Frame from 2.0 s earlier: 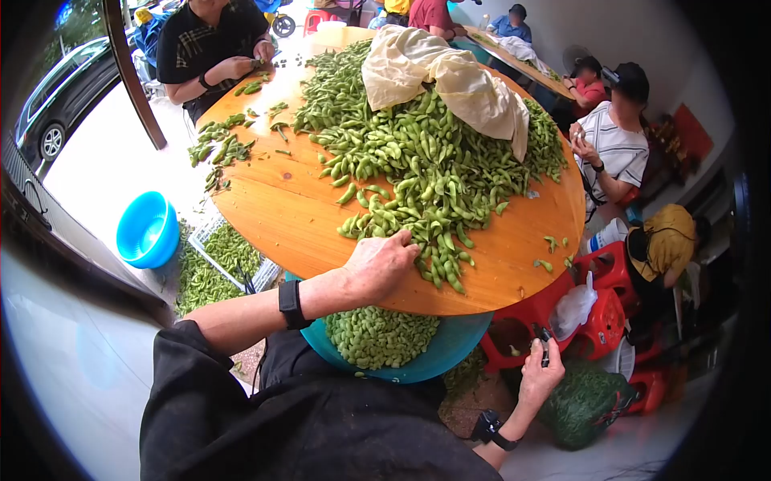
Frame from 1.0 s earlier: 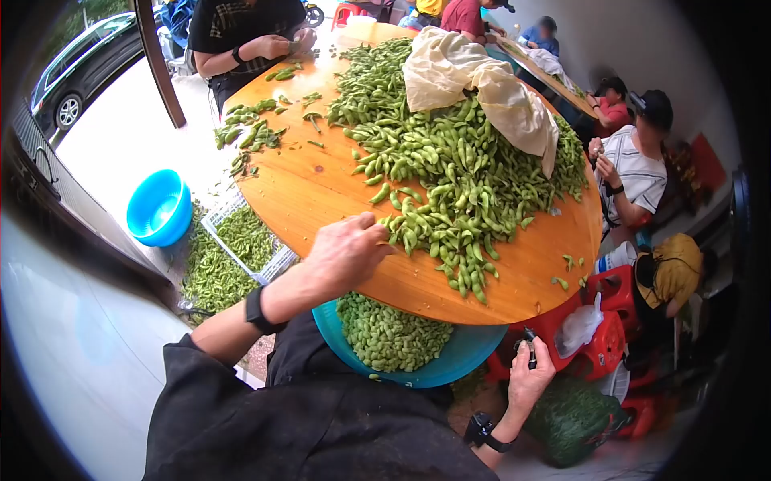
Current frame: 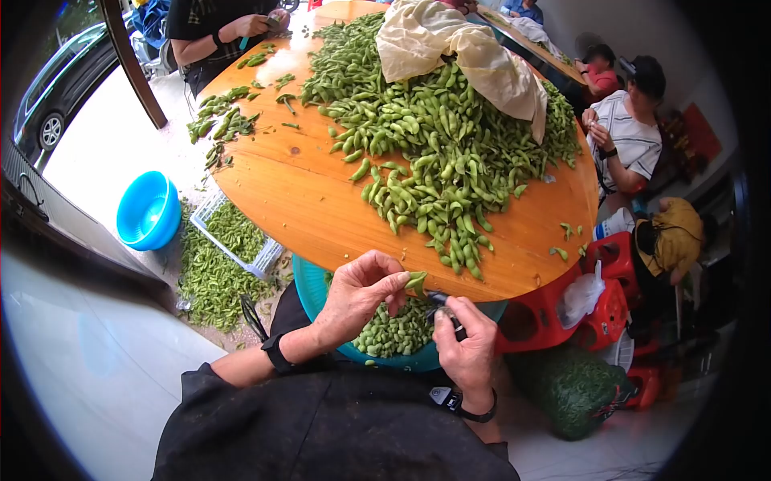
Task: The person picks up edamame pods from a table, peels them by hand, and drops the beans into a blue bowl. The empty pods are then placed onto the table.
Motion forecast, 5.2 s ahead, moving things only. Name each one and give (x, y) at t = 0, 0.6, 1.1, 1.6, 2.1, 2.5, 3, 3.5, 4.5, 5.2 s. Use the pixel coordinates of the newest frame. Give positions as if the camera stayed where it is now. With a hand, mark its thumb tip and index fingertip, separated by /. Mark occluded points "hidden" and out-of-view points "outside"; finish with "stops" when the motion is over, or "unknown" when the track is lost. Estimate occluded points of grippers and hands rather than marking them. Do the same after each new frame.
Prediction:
small black peeling tool: (447, 310) (439, 313) (435, 298) (432, 302) (442, 317) (441, 328) (444, 315) (447, 314) (434, 315) (440, 331)
sprig of green edamame pods: (416, 281) (427, 289) (436, 293) (432, 302) (435, 305) (427, 308) (433, 298) (432, 295) (432, 311) (437, 304)
left hand: (405, 277)/(402, 279) (407, 293)/(405, 293) (414, 302)/(411, 300) (416, 306)/(405, 295) (419, 328)/(418, 301) (410, 325)/(422, 300) (423, 325)/(423, 306) (431, 325)/(430, 316) (418, 317)/(415, 303) (407, 323)/(424, 300)
right hand: (437, 314)/(439, 302) (432, 318)/(433, 306) (433, 310)/(423, 296) (433, 311)/(421, 297) (431, 319)/(421, 314) (425, 330)/(424, 319) (439, 311)/(440, 302) (441, 309)/(445, 296) (441, 323)/(432, 313) (429, 322)/(430, 312)

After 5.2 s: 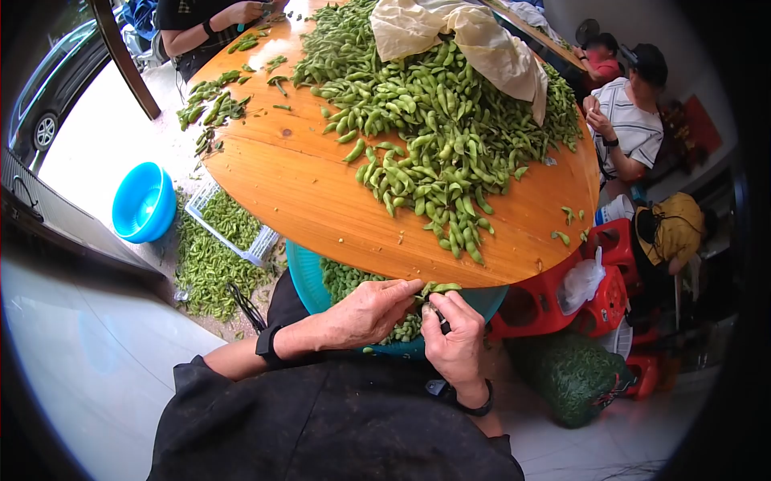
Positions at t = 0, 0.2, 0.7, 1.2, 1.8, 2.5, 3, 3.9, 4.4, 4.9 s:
small black peeling tool: (440, 317) (433, 322) (443, 314) (453, 307) (448, 301) (446, 308) (438, 306) (452, 303) (546, 333) (455, 284)
sprig of green edamame pods: (436, 290) (434, 290) (427, 289) (434, 296) (418, 318) (428, 301) (423, 292) (429, 294) hidden hidden
green edamame pod: hidden hidden hidden hidden hidden hidden hidden hidden (448, 232) (436, 255)
left hand: (405, 310)/(422, 286) (401, 300)/(419, 275) (423, 297)/(420, 282) (423, 302)/(427, 306) (425, 303)/(421, 317) (422, 305)/(430, 286) (414, 289)/(440, 281) (419, 293)/(443, 281) (434, 256)/(446, 242) (427, 268)/(421, 256)
right hand: (429, 309)/(429, 298) (425, 310)/(424, 296) (425, 322)/(422, 304) (448, 314)/(443, 303) (442, 311)/(437, 299) (436, 309)/(435, 300) (432, 303)/(436, 289) (444, 304)/(449, 293) (539, 336)/(540, 324) (447, 291)/(442, 277)

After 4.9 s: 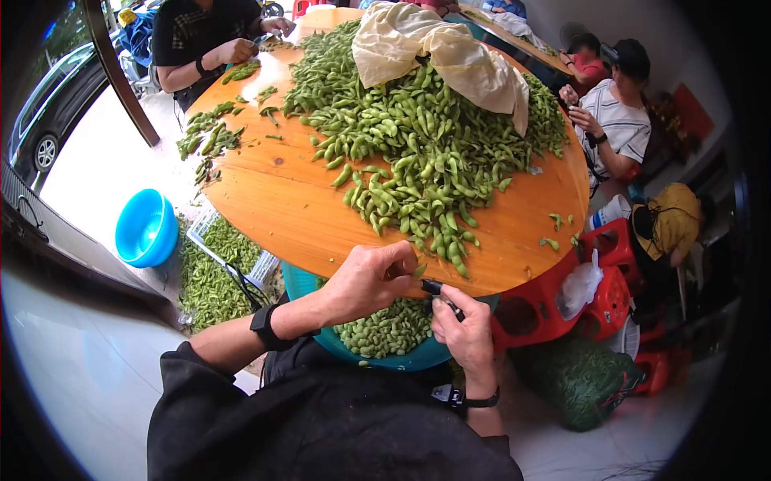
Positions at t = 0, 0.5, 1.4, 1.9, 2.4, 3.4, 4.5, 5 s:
small black peeling tool: (441, 296) (434, 294) (427, 311) (436, 314) (500, 334) (441, 304) (438, 312) (521, 336)
green edamame pod: (419, 269) (420, 295) (417, 311) (417, 309) hidden hidden hidden hidden
green edamame pod: hidden (398, 263) (398, 263) (398, 263) (403, 265) (428, 314) (416, 314) hidden
left hand: (412, 282)/(405, 271) (410, 299)/(403, 291) (411, 315)/(419, 300) (405, 325)/(424, 291) (390, 263)/(395, 252) (417, 323)/(416, 322) (401, 320)/(418, 320) (409, 257)/(425, 244)
right hand: (434, 303)/(429, 290) (427, 298)/(420, 285) (421, 317)/(415, 310) (429, 320)/(431, 308) (497, 335)/(495, 327) (435, 318)/(427, 307) (432, 319)/(431, 310) (520, 338)/(519, 330)

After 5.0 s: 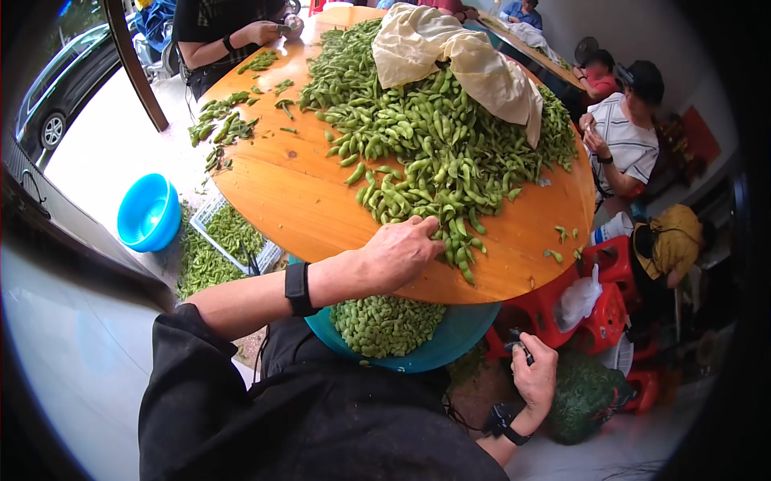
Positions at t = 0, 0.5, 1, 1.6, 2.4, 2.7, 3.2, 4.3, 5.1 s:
small black peeling tool: (520, 344) (442, 294) (435, 302) (436, 325) (433, 321) (500, 368) (482, 337) (434, 274) (435, 306)
green edamame pod: (438, 238) (436, 289) (429, 305) (418, 317) (420, 312) (482, 373) hidden hidden hidden
green edamame pod: hidden hidden hidden hidden hidden hidden (436, 237) (419, 276) (424, 313)
left hand: (417, 259)/(434, 247) (425, 300)/(421, 291) (419, 305)/(407, 299) (407, 330)/(422, 298) (401, 316)/(429, 292) (410, 296)/(423, 285) (418, 239)/(426, 232) (404, 278)/(407, 272) (415, 312)/(414, 316)
right hand: (519, 347)/(519, 338) (439, 303)/(428, 285) (433, 314)/(427, 302) (422, 324)/(419, 319) (429, 323)/(431, 309) (497, 375)/(497, 363) (477, 342)/(477, 333) (425, 286)/(420, 265) (430, 316)/(425, 307)

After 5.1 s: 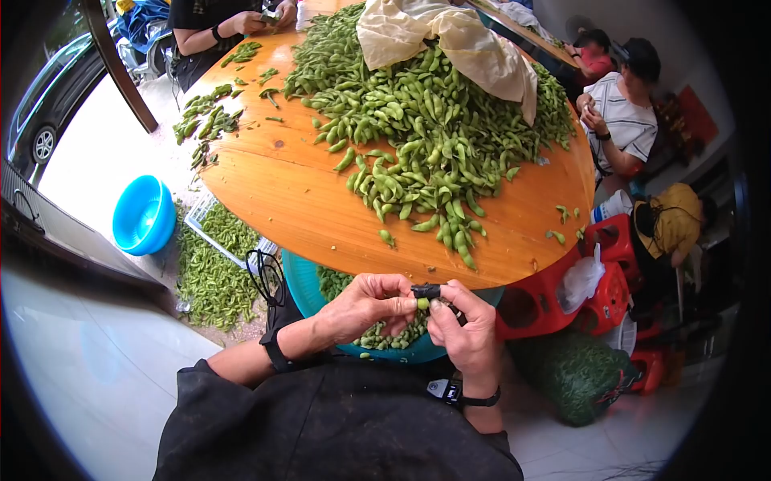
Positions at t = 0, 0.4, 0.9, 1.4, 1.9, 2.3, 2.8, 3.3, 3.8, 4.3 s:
small black peeling tool: (435, 296) (436, 306) (429, 308) (505, 355) (447, 292) (435, 283) (438, 287) (432, 297) (431, 303) (433, 305)
green edamame pod: (423, 303) (428, 310) (415, 309) (484, 368) hidden hidden hidden hidden hidden hidden
green edamame pod: (387, 238) (387, 238) (387, 238) (387, 238) (413, 270) (421, 287) (425, 290) (424, 303) stops
left hand: (413, 303)/(413, 307) (423, 308)/(409, 315) (408, 309)/(414, 313) (386, 282)/(399, 269) (409, 277)/(406, 266) (417, 290)/(411, 288) (419, 294)/(410, 289) (421, 312)/(429, 285) (407, 295)/(431, 276) (401, 297)/(429, 271)
right hand: (430, 306)/(424, 297) (432, 308)/(433, 296) (423, 309)/(428, 302) (506, 359)/(505, 350) (444, 302)/(436, 291) (429, 295)/(421, 277) (433, 302)/(430, 275) (431, 306)/(426, 295) stops

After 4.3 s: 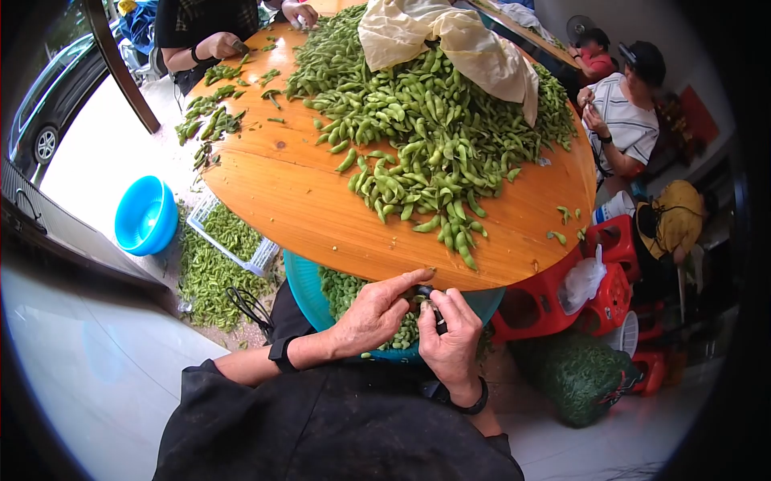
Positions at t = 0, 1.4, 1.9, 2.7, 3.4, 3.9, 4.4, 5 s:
small black peeling tool: (434, 305) (456, 309) (529, 335) (432, 282) (439, 305) (438, 338) (442, 316) (435, 300)
green edamame pod: (426, 225) (426, 225) (432, 225) (428, 276) (428, 300) (408, 340) (424, 305) (425, 290)
left hand: (403, 297)/(430, 271) (410, 322)/(433, 290) (422, 239)/(425, 227) (416, 290)/(412, 283) (427, 312)/(434, 285) (416, 320)/(413, 324) (416, 307)/(422, 296) (417, 288)/(440, 281)
right hand: (429, 307)/(429, 292) (437, 312)/(447, 305) (516, 340)/(524, 329) (433, 288)/(420, 276) (433, 315)/(432, 300) (419, 342)/(414, 337) (428, 314)/(429, 304) (432, 302)/(436, 289)

